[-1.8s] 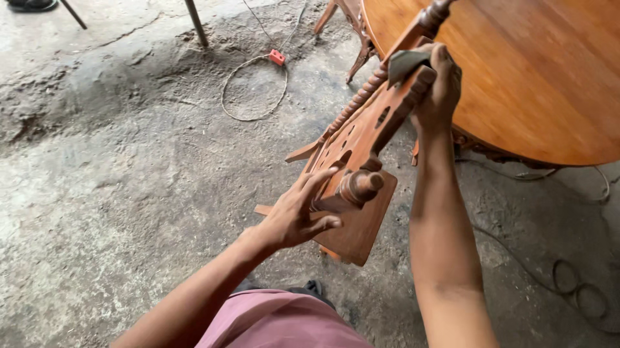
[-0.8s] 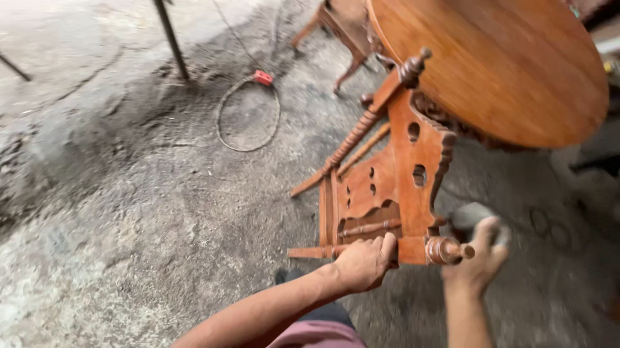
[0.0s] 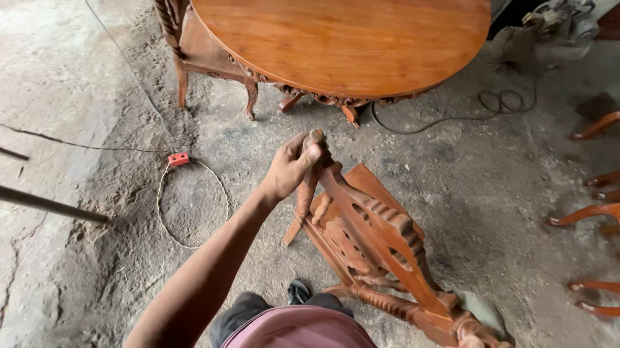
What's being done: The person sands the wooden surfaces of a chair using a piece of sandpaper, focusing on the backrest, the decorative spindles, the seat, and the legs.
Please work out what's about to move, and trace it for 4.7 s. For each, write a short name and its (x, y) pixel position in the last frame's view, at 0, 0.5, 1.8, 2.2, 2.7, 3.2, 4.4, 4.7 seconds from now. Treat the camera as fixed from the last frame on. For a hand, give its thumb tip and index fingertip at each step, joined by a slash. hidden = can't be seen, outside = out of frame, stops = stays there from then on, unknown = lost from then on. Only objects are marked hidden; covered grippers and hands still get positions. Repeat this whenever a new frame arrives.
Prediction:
carved wooden chair: (360, 246) (330, 201) (284, 123) (273, 107) (294, 113) stops
gray folded sandpaper: (481, 311) (425, 222) (355, 84) (306, 27) (206, 13) outside (411, 308) (500, 332)
left hand: (315, 145)/(318, 134) (236, 96)/(252, 101) (186, 26)/(193, 21) (188, 47)/(188, 36) (188, 49)/(180, 25) (177, 43)/(183, 32) (418, 286)/(415, 288) (507, 317)/(504, 318)
right hand: (495, 323)/(490, 328) (468, 204)/(461, 217) (378, 87)/(366, 105) (305, 40)/(302, 37) (213, 27)/(216, 21) (176, 2)/outside (427, 307)/(461, 312) (502, 324)/(511, 328)

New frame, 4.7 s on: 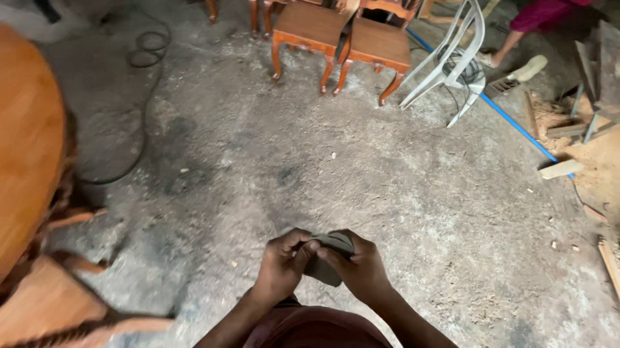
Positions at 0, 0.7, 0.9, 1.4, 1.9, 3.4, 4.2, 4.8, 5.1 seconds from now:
carved wooden chair: (383, 29) (383, 29) (383, 29) (383, 29) outside outside (367, 19) (352, 43) (335, 79)
gray folded sandpaper: (326, 257) (370, 90) (364, 67) (402, 1) (461, 2) outside outside outside outside
left hand: (316, 245)/(316, 246) (362, 92)/(353, 94) (356, 61)/(354, 63) (391, 2)/(390, 2) outside outside (395, 29)/(365, 31) (409, 56)/(377, 76) (374, 87)/(362, 105)
right hand: (320, 253)/(327, 239) (364, 92)/(365, 87) (364, 72)/(364, 71) outside (465, 3)/outside outside outside outside/(231, 10) outside

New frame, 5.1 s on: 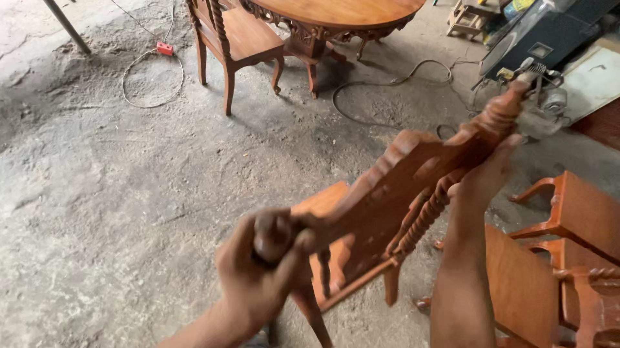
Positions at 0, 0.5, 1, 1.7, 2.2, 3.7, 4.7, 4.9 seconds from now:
carved wooden chair: (363, 242) (324, 104) (308, 58) (246, 76) (267, 67) (281, 65) (318, 89) (323, 79)
gray folded sandpaper: (493, 163) (467, 152) (447, 143) (332, 58) (322, 55) (303, 43) (342, 44) (351, 44)
left hand: (305, 233)/(286, 210) (288, 59)/(280, 57) (298, 45)/(288, 38) (307, 50)/(303, 43) (302, 47)/(299, 34) (286, 27)/(296, 25) (345, 26)/(346, 10) (343, 19)/(346, 7)
right hand: (518, 139)/(482, 128) (452, 120)/(439, 114) (442, 141)/(438, 154) (332, 61)/(332, 50) (333, 60)/(323, 41) (301, 50)/(307, 43) (359, 34)/(362, 20) (357, 48)/(360, 26)

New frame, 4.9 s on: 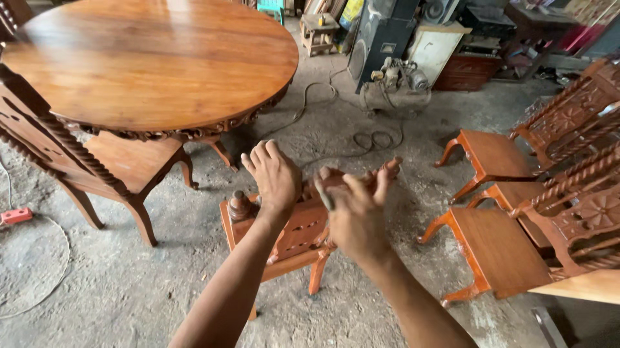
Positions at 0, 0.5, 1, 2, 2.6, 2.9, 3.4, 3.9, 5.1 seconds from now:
gray folded sandpaper: (325, 196) (326, 152) (343, 182) (354, 183) (350, 171) (356, 180) (381, 174) (374, 166) (418, 169)
left hand: (280, 156)/(275, 143) (290, 156)/(285, 147) (294, 155)/(283, 148) (298, 155)/(287, 149) (299, 156)/(286, 152) (300, 158)/(287, 152) (299, 158)/(288, 155) stops
right hand: (333, 196)/(324, 176) (332, 162)/(331, 161) (349, 182)/(349, 175) (354, 186)/(352, 170) (358, 178)/(347, 185) (355, 180)/(354, 173) (379, 179)/(381, 175) (371, 171)/(372, 182) (415, 172)/(415, 169)

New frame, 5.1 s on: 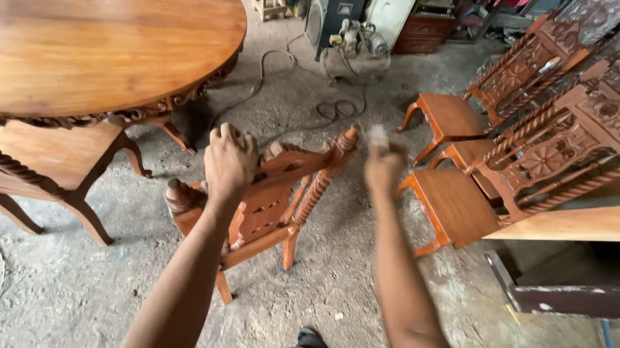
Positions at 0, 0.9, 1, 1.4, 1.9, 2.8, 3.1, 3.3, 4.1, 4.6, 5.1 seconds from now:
carved wooden chair: (263, 205) (257, 211) (256, 210) (259, 208) (256, 209) (247, 209) (247, 215) (247, 215) (263, 212) (264, 212) (255, 217)
gray folded sandpaper: (378, 138) (351, 116) (348, 123) (375, 124) (365, 132) (332, 134) (282, 221) (252, 265) hidden hidden (161, 210)
left hand: (246, 133)/(235, 138) (247, 134)/(235, 137) (246, 133)/(235, 135) (245, 135)/(233, 139) (243, 133)/(231, 135) (246, 135)/(243, 135) (254, 250)/(243, 223) (265, 286)/(251, 256) (207, 232)/(199, 214) (190, 210)/(195, 180) (161, 228)/(161, 205)
right hand: (376, 141)/(375, 138) (335, 143)/(343, 123) (343, 143)/(335, 126) (377, 127)/(373, 134) (362, 132)/(364, 131) (330, 147)/(333, 141) (287, 223)/(287, 208) (258, 266)/(248, 264) (239, 138)/(254, 148) (244, 136)/(255, 144) (246, 138)/(258, 147)

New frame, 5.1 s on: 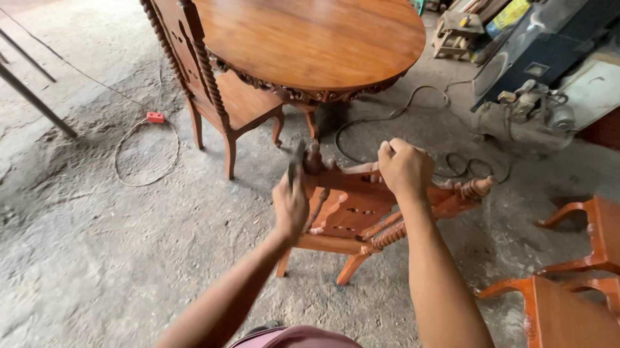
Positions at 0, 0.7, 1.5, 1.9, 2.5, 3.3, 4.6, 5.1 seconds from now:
carved wooden chair: (354, 211) (338, 206) (338, 206) (340, 207) (337, 200) (342, 206) (366, 212) (366, 212)
gray folded sandpaper: (296, 164) (310, 140) (318, 146) (321, 149) (306, 144) hidden (357, 249) (355, 262)
left hand: (291, 176)/(298, 161) (294, 148)/(302, 140) (310, 179)/(339, 169) (306, 154)/(311, 166) (306, 147)/(311, 157) (328, 159)/(326, 154) (346, 234)/(353, 243) (351, 251)/(356, 251)
right hand: (385, 142)/(390, 154) (388, 140)/(395, 152) (392, 142)/(394, 153) (391, 145)/(394, 157) (394, 142)/(397, 156) (396, 142)/(397, 155) (376, 236)/(380, 231) (364, 242)/(369, 229)

